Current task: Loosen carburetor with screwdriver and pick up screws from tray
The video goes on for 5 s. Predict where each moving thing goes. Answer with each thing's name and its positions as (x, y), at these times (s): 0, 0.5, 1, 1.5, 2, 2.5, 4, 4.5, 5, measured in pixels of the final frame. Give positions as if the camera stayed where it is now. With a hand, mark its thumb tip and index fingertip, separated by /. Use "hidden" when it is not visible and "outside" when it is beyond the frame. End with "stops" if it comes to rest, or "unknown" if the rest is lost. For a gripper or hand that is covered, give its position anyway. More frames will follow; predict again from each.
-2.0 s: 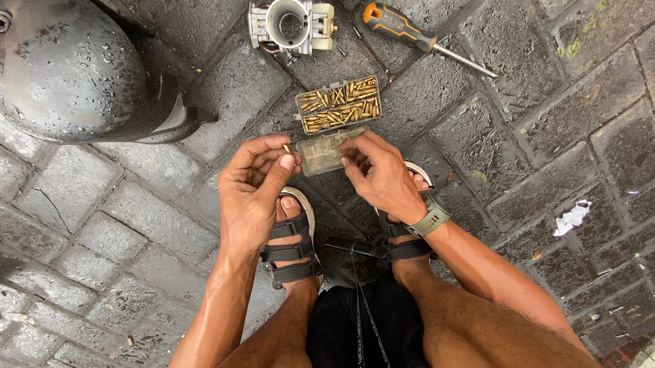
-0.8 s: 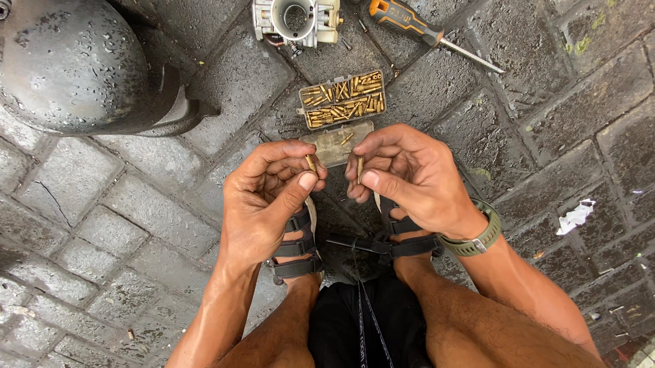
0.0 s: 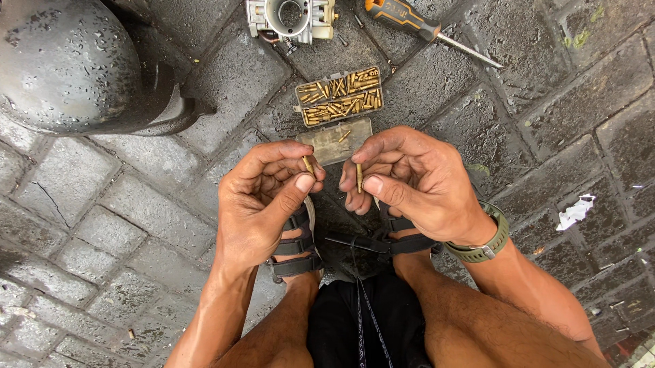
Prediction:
small brass carburetor jet: (308, 164) (303, 155) (308, 159) (319, 172) (321, 175) (321, 174) (336, 193) (338, 190) (339, 188)
slender brass carburetor jet: (359, 177) (347, 150) (349, 167) (353, 179) (354, 181) (354, 177) (346, 187) (346, 191) (345, 193)
left hand: (310, 180)/(307, 155) (304, 168)/(301, 145) (309, 173)/(306, 145) (320, 188)/(320, 163) (322, 191)/(321, 164) (322, 191)/(321, 164) (331, 200)/(335, 179) (335, 199)/(329, 181) (334, 197)/(329, 181)
right hand: (367, 183)/(359, 161) (349, 159)/(346, 140) (356, 175)/(347, 152) (360, 187)/(347, 167) (362, 183)/(346, 166) (362, 184)/(349, 161) (357, 187)/(349, 171) (356, 190)/(347, 176) (354, 191)/(346, 176)

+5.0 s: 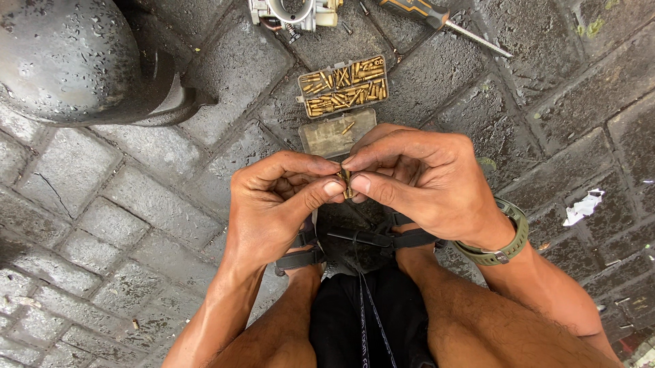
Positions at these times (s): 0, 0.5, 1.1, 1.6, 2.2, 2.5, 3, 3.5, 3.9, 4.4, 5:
small brass carburetor jet: (342, 179) (341, 178) (304, 153) (293, 149) stops
slender brass carburetor jet: (348, 184) (346, 183) (343, 148) (341, 130) (341, 130) (341, 130) (341, 130) (341, 130) (341, 130) (341, 130) hidden
left hand: (337, 188)/(332, 172) (335, 184)/(331, 169) (297, 149)/(296, 140) (285, 144)/(286, 135) stops
right hand: (358, 182)/(350, 167) (354, 183)/(347, 168) (351, 137)/(344, 132) (345, 107)/(341, 102) (351, 95)/(350, 77) (353, 87)/(350, 72) (330, 98)/(337, 81) (333, 88)/(339, 81) (337, 90)/(345, 79) (353, 88)/(362, 82) (340, 114)/(351, 105)

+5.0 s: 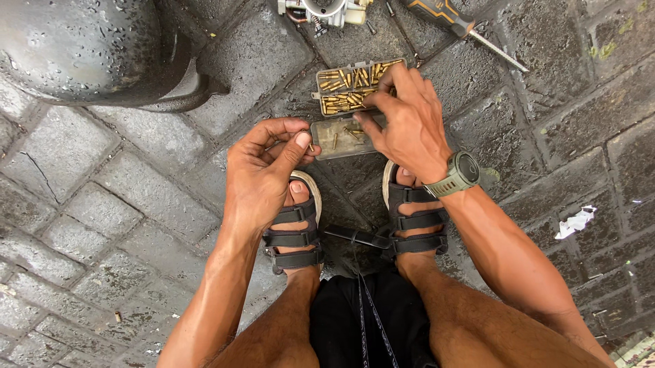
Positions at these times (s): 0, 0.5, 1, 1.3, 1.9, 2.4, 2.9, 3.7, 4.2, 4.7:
small brass carburetor jet: (310, 144) (315, 144) (325, 151) (326, 155) (309, 138) (299, 135) (299, 137) (313, 148) (318, 146) (332, 147)
slender brass carburetor jet: hidden (354, 120) (355, 153) (357, 157) (367, 137) hidden hidden hidden hidden hidden
slender brass carburetor jet: hidden hidden hidden hidden hidden hidden hidden (350, 149) (350, 152) (350, 171)
left hand: (305, 137)/(304, 131) (311, 141)/(309, 131) (327, 163)/(322, 147) (328, 166)/(324, 151) (307, 143)/(302, 133) (291, 132)/(286, 121) (290, 132)/(287, 122) (315, 159)/(311, 144) (325, 160)/(315, 144) (338, 163)/(322, 145)
right hand: (359, 113)/(371, 106) (373, 128)/(376, 119) (371, 152)/(378, 147) (371, 156)/(378, 151) (381, 144)/(388, 137) (346, 115)/(356, 101) (336, 111)/(346, 108) (364, 152)/(371, 141) (362, 159)/(371, 151) (350, 192)/(363, 173)

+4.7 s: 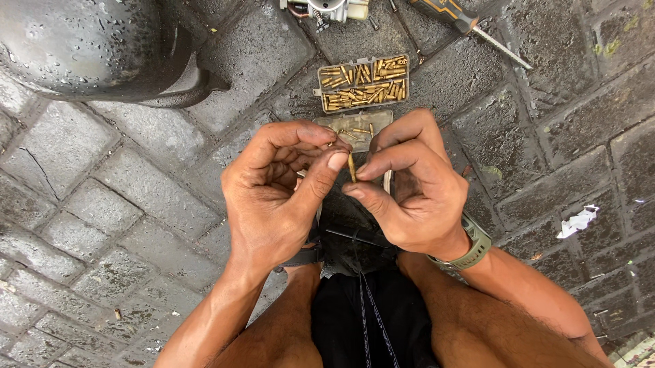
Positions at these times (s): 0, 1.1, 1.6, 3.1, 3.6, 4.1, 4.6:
small brass carburetor jet: (334, 142) (344, 160) (347, 175) (351, 163) (353, 163) (353, 161) (280, 111)
left hand: (340, 159)/(324, 140) (341, 167)/(334, 151) (344, 170)/(338, 154) (356, 184)/(332, 148) (357, 185)/(334, 148) (351, 181)/(333, 146) (287, 126)/(276, 107)
right hand: (352, 188)/(365, 169) (351, 190)/(365, 150) (353, 192)/(363, 151) (360, 186)/(365, 149) (363, 188)/(366, 150) (362, 188)/(370, 146) (349, 158)/(365, 131)

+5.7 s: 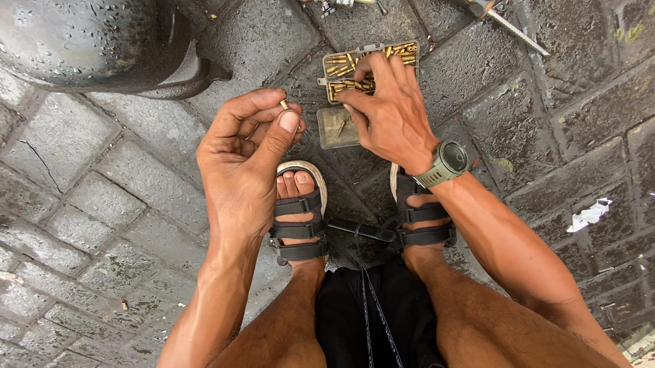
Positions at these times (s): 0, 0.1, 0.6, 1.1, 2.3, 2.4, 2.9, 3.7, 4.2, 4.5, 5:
small brass carburetor jet: (285, 104) (284, 105) (282, 105) (284, 105) (286, 106) (287, 106) (326, 134) (331, 139) (294, 112) stops
slender brass carburetor jet: hidden hidden hidden hidden hidden hidden (367, 140) (366, 145) (362, 123) (353, 125) (357, 121)
left hand: (292, 120)/(280, 100) (292, 119)/(279, 101) (290, 119)/(278, 101) (292, 119)/(280, 101) (294, 119)/(283, 100) (296, 119)/(284, 101) (333, 153)/(322, 129) (339, 159)/(326, 136) (303, 127)/(289, 106) stops
right hand: (350, 104)/(343, 99) (352, 101)/(349, 98) (349, 107)/(356, 95) (351, 100)/(360, 89) (349, 94)/(356, 92) (349, 98)/(357, 96) (379, 146)/(397, 140) (380, 147)/(399, 144) (370, 134)/(370, 130) (363, 130)/(365, 125) (392, 98)/(391, 85)

